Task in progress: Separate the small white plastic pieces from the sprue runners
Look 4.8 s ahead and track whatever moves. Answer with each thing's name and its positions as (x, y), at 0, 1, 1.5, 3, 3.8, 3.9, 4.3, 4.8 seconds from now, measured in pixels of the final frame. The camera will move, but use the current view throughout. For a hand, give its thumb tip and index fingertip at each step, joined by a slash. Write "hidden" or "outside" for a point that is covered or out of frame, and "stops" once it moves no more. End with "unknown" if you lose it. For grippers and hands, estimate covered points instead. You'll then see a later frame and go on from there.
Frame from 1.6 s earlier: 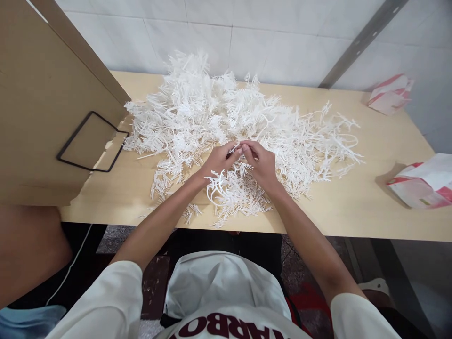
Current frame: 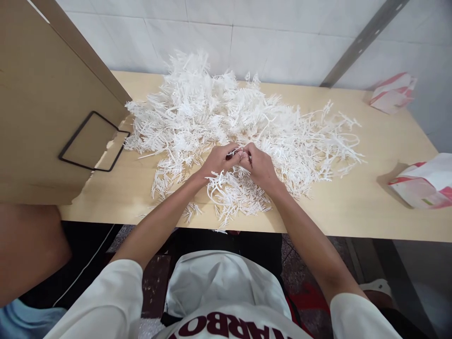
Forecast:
white plastic branched sprue runner: (220, 179) (178, 164) (208, 177) (212, 181) (213, 178) (213, 178) (213, 176) (215, 181)
left hand: (242, 153)/(236, 159) (195, 113)/(203, 122) (241, 142)/(236, 146) (237, 148)/(231, 154) (239, 145)/(234, 151) (239, 146)/(235, 152) (245, 149)/(239, 150) (244, 153)/(236, 160)
right hand: (240, 156)/(246, 158) (219, 184)/(213, 179) (242, 148)/(239, 145) (244, 157)/(245, 160) (237, 153)/(234, 151) (237, 154)/(233, 153) (240, 153)/(240, 151) (241, 159)/(240, 160)

